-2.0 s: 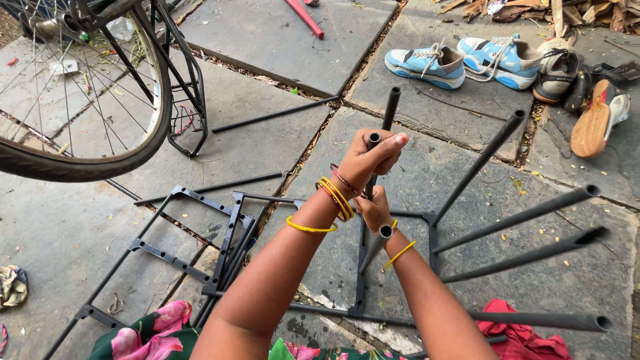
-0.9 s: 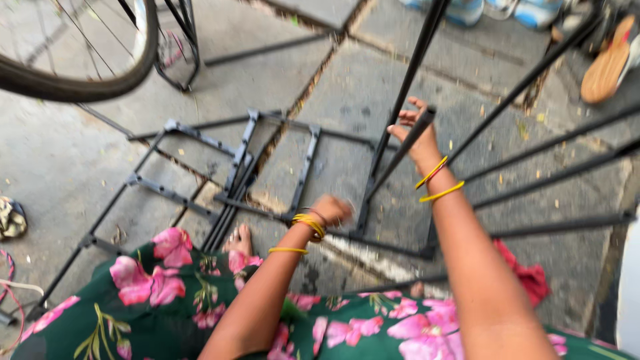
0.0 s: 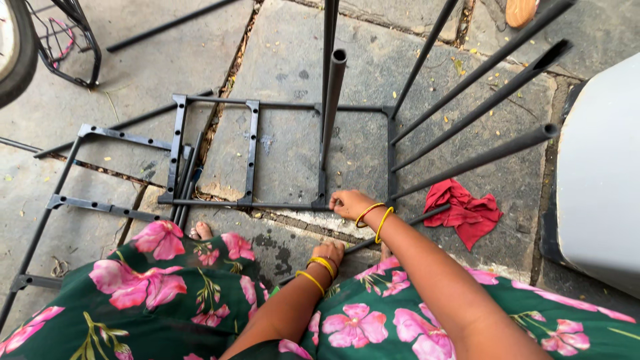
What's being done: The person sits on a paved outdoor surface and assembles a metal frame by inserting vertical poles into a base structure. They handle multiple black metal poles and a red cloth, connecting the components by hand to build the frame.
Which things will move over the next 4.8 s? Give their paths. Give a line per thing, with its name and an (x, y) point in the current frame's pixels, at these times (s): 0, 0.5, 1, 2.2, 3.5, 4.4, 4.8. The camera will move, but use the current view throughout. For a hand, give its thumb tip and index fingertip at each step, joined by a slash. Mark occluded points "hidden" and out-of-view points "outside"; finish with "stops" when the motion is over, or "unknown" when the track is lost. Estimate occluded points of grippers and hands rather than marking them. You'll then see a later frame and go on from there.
black metal pole: (364, 244) (368, 239) (214, 274) (285, 188) (288, 203) (302, 195) (308, 190)
left hand: (338, 255)/(338, 248) (321, 249)/(318, 241) (222, 208)/(223, 191) (264, 163)/(262, 130) (270, 164)/(269, 137) stops
right hand: (336, 209)/(333, 207) (324, 210)/(327, 205) (302, 208)/(319, 212) (321, 175)/(323, 167) (317, 188)/(319, 182) stops

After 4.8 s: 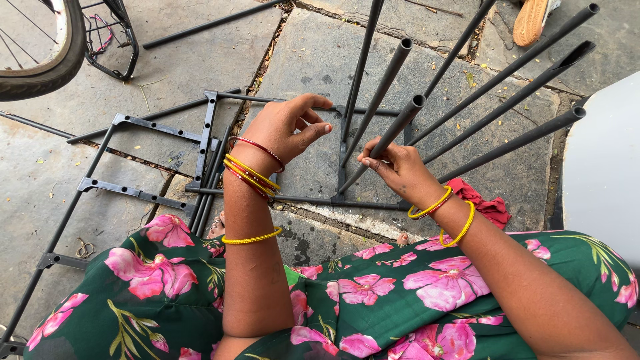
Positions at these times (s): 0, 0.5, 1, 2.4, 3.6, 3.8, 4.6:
black metal pole: (383, 143) (383, 143) (374, 158) (383, 164) (409, 166) stops
left hand: (328, 130)/(327, 106) (328, 129)/(327, 107) (382, 119)/(399, 96) (424, 118)/(415, 146) (370, 79)/(371, 66) (370, 78)/(372, 67) (363, 80)/(366, 69)
right hand: (365, 160)/(366, 156) (365, 161)/(366, 157) (359, 173)/(360, 166) (358, 157)/(359, 145) (600, 48)/(598, 25) (594, 42)/(573, 32) (613, 18)/(587, 1)

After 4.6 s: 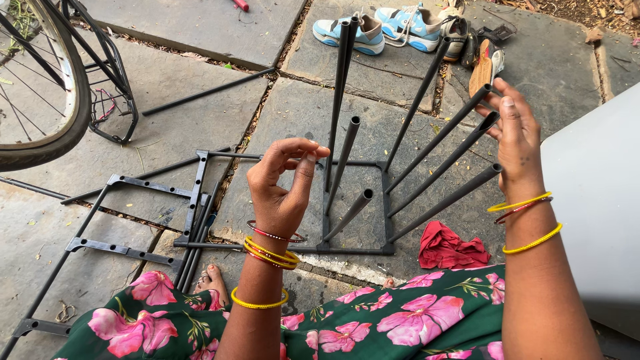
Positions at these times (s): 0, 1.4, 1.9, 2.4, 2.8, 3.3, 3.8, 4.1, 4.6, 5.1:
black metal pole: (416, 103) (416, 103) (416, 103) (429, 110) (445, 116) (446, 119) stops
left hand: (314, 152)/(315, 145) (386, 194)/(388, 158) (360, 188)/(363, 151) (347, 185)/(349, 151) (349, 182)/(349, 151) (335, 184)/(335, 152) (331, 165)/(332, 136) (348, 170)/(350, 141) (339, 132)/(339, 102) (345, 61)/(342, 24)
right hand: (508, 98)/(493, 83) (519, 97)/(483, 91) (486, 65)/(481, 40) (493, 58)/(470, 44) (525, 92)/(503, 59) (521, 93)/(510, 52) (521, 84)/(505, 67) (505, 110)/(484, 95) (564, 95)/(527, 84) (578, 82)/(547, 76)

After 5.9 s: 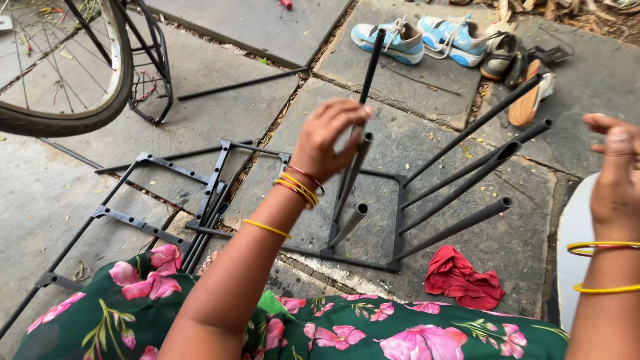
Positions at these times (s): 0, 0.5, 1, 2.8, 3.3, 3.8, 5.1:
black metal pole: (347, 170) (358, 147) (351, 128) (354, 148) (354, 148) (349, 122) (365, 150)
left hand: (355, 126)/(366, 109) (375, 106)/(387, 68) (359, 71)/(368, 66) (0, 149)/(5, 147) (239, 177)/(247, 166) (224, 252)/(227, 232) (391, 98)/(407, 83)
right hand: (614, 130)/(593, 123) (559, 125)/(548, 120) (563, 125)/(560, 112) unknown

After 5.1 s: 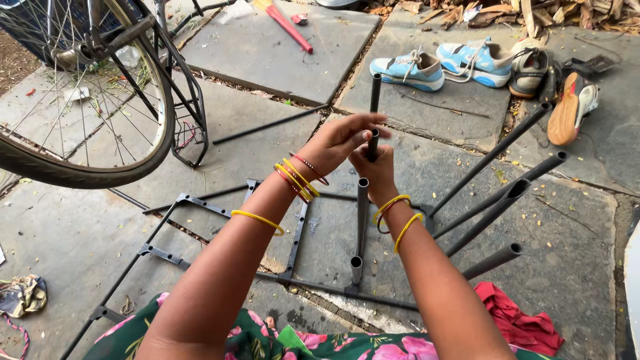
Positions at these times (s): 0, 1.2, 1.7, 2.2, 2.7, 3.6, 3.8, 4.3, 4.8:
black metal pole: (370, 180) (362, 171) (356, 174) (339, 175) (351, 175) (367, 185) (376, 180) (369, 187) (379, 186)
left hand: (372, 134)/(388, 119) (378, 120)/(374, 110) (366, 125)/(361, 110) (339, 113)/(329, 87) (353, 120)/(363, 117) (402, 148)/(377, 165) (400, 150)/(391, 155) (409, 138)/(377, 154) (423, 147)/(391, 165)
right hand: (349, 150)/(364, 165) (352, 168)/(361, 174) (339, 175)/(341, 176) (355, 138)/(355, 127) (350, 163)/(344, 159) (359, 170)/(358, 162) (367, 158)/(373, 147) (360, 164)/(361, 163) (369, 176)/(372, 180)

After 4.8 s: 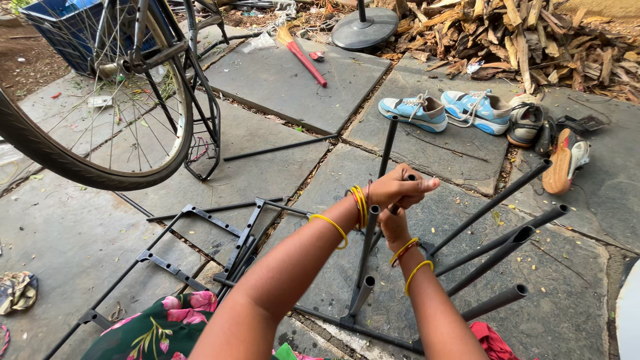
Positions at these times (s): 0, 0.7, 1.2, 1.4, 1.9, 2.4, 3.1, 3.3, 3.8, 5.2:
black metal pole: (388, 218) (393, 207) (387, 207) (373, 208) (366, 211) (362, 207) (367, 208) (373, 208) (377, 208) (370, 217)
left hand: (434, 182)/(403, 197) (383, 168)/(391, 161) (347, 204)/(352, 195) (354, 181)/(363, 168) (393, 155)/(395, 179) (375, 142)/(368, 173) (371, 141)/(381, 150) (377, 147)/(389, 147) (390, 164)/(401, 154) (389, 179)/(404, 172)
right hand: (378, 208)/(381, 213) (375, 191)/(389, 200) (381, 171)/(384, 169) (367, 178)/(361, 175) (358, 194)/(370, 206) (347, 211)/(352, 206) (367, 200)/(361, 177) (377, 188)/(370, 177) (377, 182)/(372, 191) (361, 202)/(369, 208)

